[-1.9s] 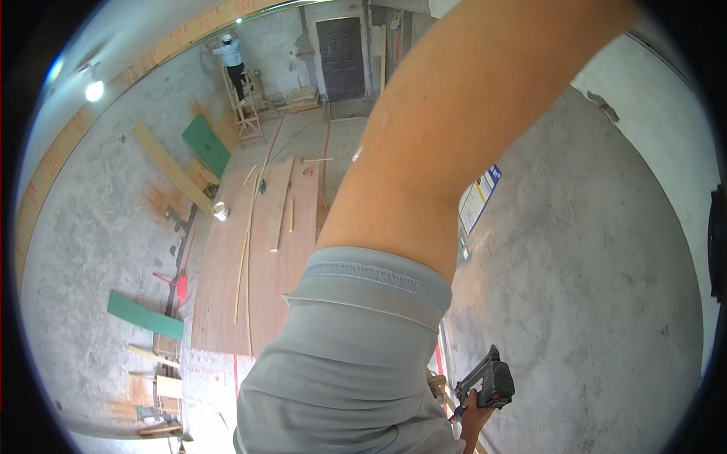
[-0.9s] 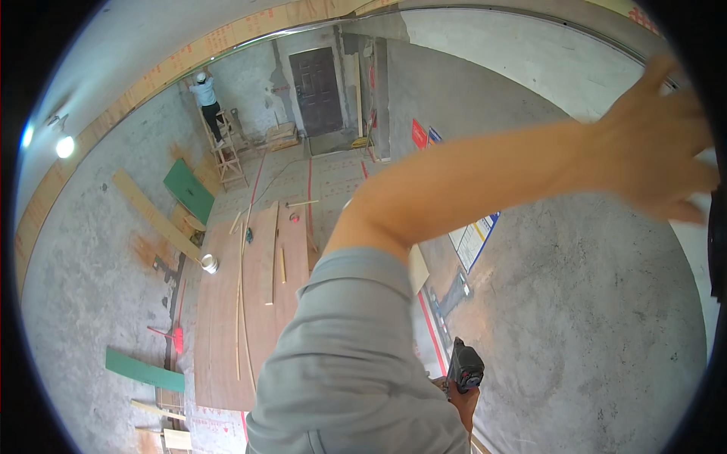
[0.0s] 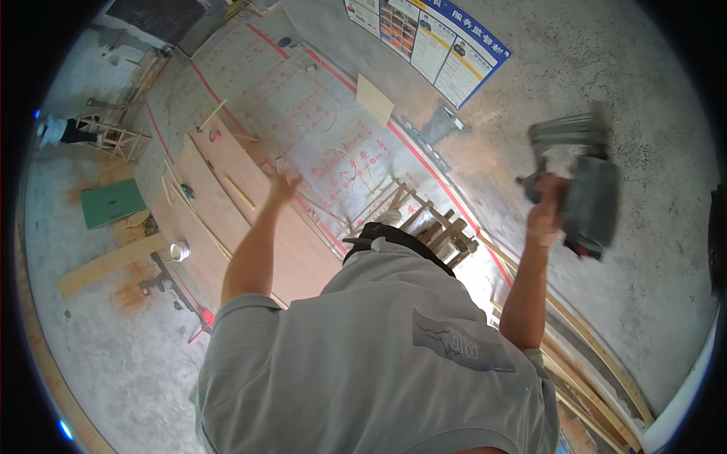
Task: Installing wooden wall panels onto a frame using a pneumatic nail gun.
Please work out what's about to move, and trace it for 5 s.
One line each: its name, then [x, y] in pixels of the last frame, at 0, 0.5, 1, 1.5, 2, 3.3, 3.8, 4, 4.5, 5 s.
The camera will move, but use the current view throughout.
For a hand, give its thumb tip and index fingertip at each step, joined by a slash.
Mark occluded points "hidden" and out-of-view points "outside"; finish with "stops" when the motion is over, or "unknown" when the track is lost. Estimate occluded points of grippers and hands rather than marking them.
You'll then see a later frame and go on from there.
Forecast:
pneumatic nail gun: [577, 187] [656, 288] [577, 273] [520, 195] [491, 147] [421, 73] [479, 117] [465, 103] [353, 46] [387, 17]
yellow air hose: [324, 207] [510, 169] [505, 269] [348, 121] [372, 87] hidden [303, 83] [298, 80] [314, 80] hidden
left hand: [301, 177]/[299, 175] [376, 153]/[393, 179] [394, 102]/[404, 112] [306, 84]/[318, 91] [376, 54]/[374, 52] [330, 28]/[337, 27] [267, 53]/[272, 58] [267, 51]/[272, 53] outside unknown
right hand: [551, 183]/[542, 183] [654, 331]/[646, 304] [565, 295]/[570, 274] [489, 210]/[485, 206] [465, 156]/[479, 151] [416, 92]/[429, 80] [459, 128]/[457, 135] [442, 113]/[440, 118] [335, 54]/[348, 52] [361, 33]/[379, 26]

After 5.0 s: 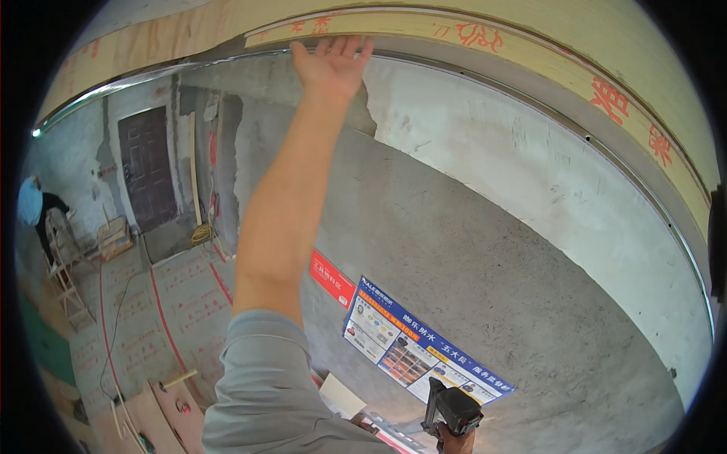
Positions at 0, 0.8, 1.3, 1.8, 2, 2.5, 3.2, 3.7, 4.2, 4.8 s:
pneumatic nail gun: [453, 411] [400, 375] [400, 363] [435, 303] [411, 220] outside [239, 5] [229, 14] [239, 2] [311, 94]
yellow air hose: hidden hidden hidden [358, 344] [314, 263] [209, 114] [189, 110] [185, 108] [211, 134] [229, 178]
narrow wooden strip with red print: [557, 68] [430, 29] [417, 23] [403, 22] [391, 18] [364, 21] [320, 26] [286, 28] [255, 32] [255, 32]
left hand: [293, 46]/[329, 37] [262, 25]/[279, 6] [254, 17]/outside [260, 21]/[278, 3] [259, 27]/[281, 8] [269, 28]/[284, 13] [271, 26]/[287, 11] [276, 26]/[289, 10] [274, 53]/[274, 44] [257, 32]/[256, 18]
right hand: [435, 428]/[444, 417] [386, 392]/[392, 387] [386, 379]/[394, 373] [415, 317]/[414, 325] [391, 244]/[404, 228] outside [236, 21]/[247, 2] [229, 26]/[240, 17] [237, 29]/[250, 24] [296, 110]/[305, 110]

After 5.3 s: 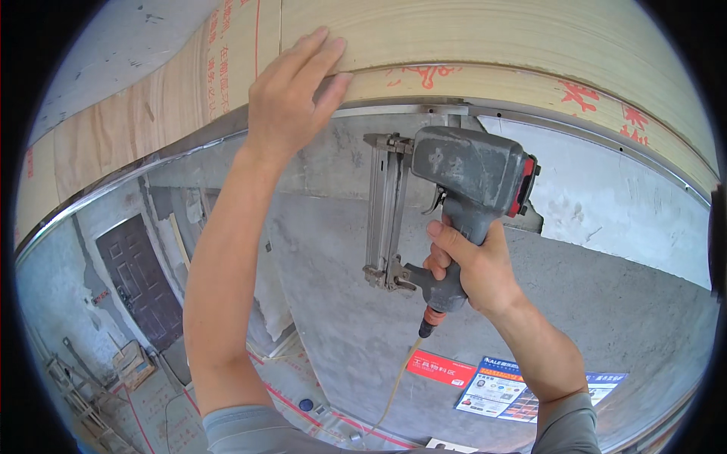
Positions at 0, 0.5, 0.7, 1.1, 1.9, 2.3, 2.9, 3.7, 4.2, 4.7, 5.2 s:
pneumatic nail gun: [452, 193] [459, 185] [469, 179] [460, 175] [517, 103] [422, 17] outside [358, 19] [371, 16] [381, 15] [411, 20]
yellow air hose: [398, 384] [392, 379] [382, 377] [390, 377] [450, 419] [491, 424] [437, 453] outside outside outside [486, 449]
narrow wooden strip with red print: [602, 108] [602, 107] [603, 108] [607, 106] [698, 183] [440, 91] [570, 99] [562, 85] [582, 85] [597, 84] [617, 103]
left hand: [340, 75]/[343, 44] [343, 73]/[344, 45] [346, 73]/[345, 45] [342, 74]/[346, 44] [349, 74]/[348, 46] [344, 99]/[316, 74] [380, 69]/[418, 36] [395, 64]/[422, 37] [448, 51]/[428, 35] [461, 53]/[448, 33] [510, 78]/[502, 50]
right hand: [430, 224]/[442, 231] [433, 214]/[445, 222] [435, 206]/[447, 211] [430, 201]/[445, 212] [495, 238]/[533, 187] [416, 79]/[467, 27] [322, 29]/outside [353, 64]/[400, 38] [372, 67]/[415, 32] [383, 57]/[425, 19] [409, 67]/[454, 42]

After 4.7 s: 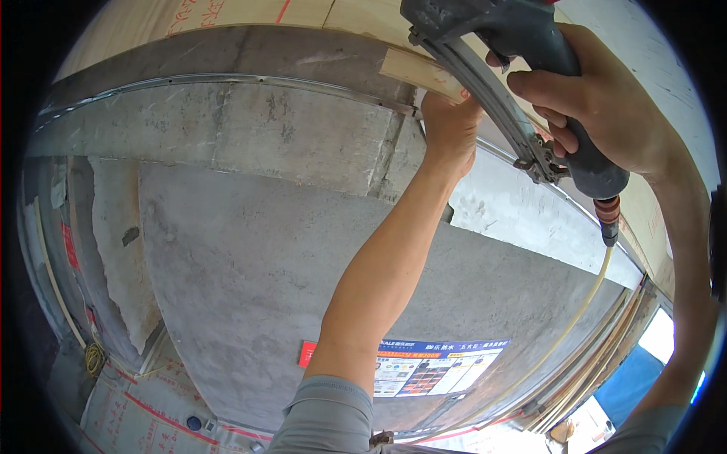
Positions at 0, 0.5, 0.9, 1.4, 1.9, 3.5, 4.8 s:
pneumatic nail gun: [517, 57] [532, 75] [639, 171] [588, 287] [560, 307] [626, 265] [630, 258]
yellow air hose: [570, 327] [562, 329] [561, 342] [494, 380] [486, 392] [583, 346] [594, 346]
narrow wooden strip with red print: [536, 127] [539, 140] [537, 149] [537, 149] [537, 149] [537, 149] [561, 159]
left hand: [495, 87]/[473, 62] [510, 114]/[500, 90] [475, 165]/[470, 134] [390, 52]/[425, 33] [409, 61]/[455, 41] [610, 216]/[614, 211] [613, 197]/[591, 163]
right hand: [519, 86]/[525, 73] [527, 102]/[532, 95] [632, 200]/[627, 220] [585, 303]/[578, 279] [553, 320]/[551, 299] [633, 251]/[630, 258] [634, 251]/[631, 255]

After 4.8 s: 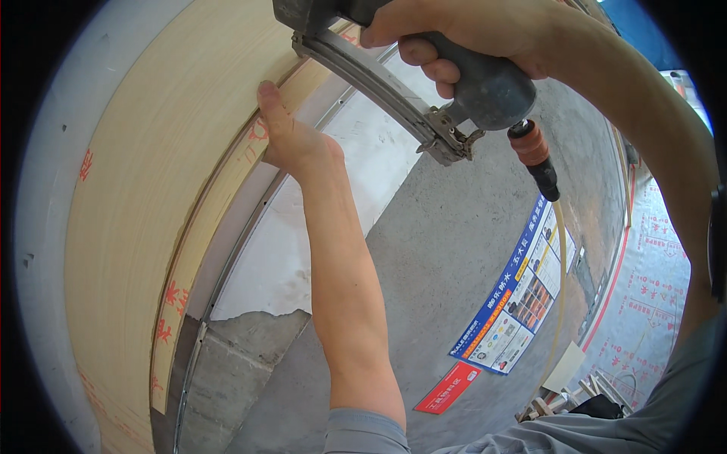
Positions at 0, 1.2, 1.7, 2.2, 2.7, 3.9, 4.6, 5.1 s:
pneumatic nail gun: [398, 45] [483, 104] [411, 62] [416, 54] [443, 54] [366, 33] [374, 84] [216, 206]
yellow air hose: [561, 289] [541, 314] [550, 307] [556, 309] [577, 313] [559, 322] [530, 378] [425, 448]
narrow wooden strip with red print: [244, 153] [289, 102] [219, 203] [216, 206] [217, 205] [207, 222] [221, 204] [202, 236]
left hand: [271, 80]/[242, 103] [275, 90]/[266, 68] [281, 81]/[276, 82] [280, 83]/[275, 67] [287, 75]/[283, 73] [275, 102]/[266, 91] [179, 256]/[162, 240] [180, 250]/[164, 237]
right hand: [376, 34]/[393, 42] [490, 131]/[470, 120] [417, 102]/[426, 105] [421, 92]/[434, 98] [450, 95]/[455, 97] [359, 59]/[378, 61] [372, 116]/[362, 101] [215, 254]/[228, 221]

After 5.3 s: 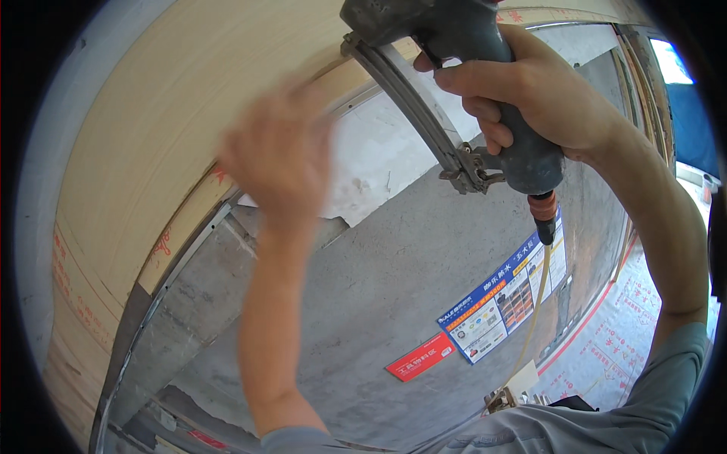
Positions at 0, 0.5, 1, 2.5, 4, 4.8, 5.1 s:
pneumatic nail gun: [454, 57] [445, 53] [441, 56] [548, 201] [231, 176] [190, 222] [195, 223]
yellow air hose: [540, 301] [542, 310] [533, 322] [495, 372] [400, 403] [343, 424] [347, 421]
narrow wooden strip with red print: [341, 82] [328, 91] [324, 93] [345, 81] [229, 171] [212, 188] [208, 194]
left hand: [326, 116]/[312, 96] [272, 87]/[256, 82] [274, 87]/[256, 84] [218, 165]/[199, 142] [166, 210]/[168, 180] [151, 233]/[154, 205] [148, 228]/[148, 213]
right hand: [448, 86]/[430, 76] [439, 85]/[424, 74] [429, 88]/[424, 82] [543, 230]/[526, 200] [228, 222]/[260, 191] [188, 261]/[212, 226] [195, 258]/[222, 227]

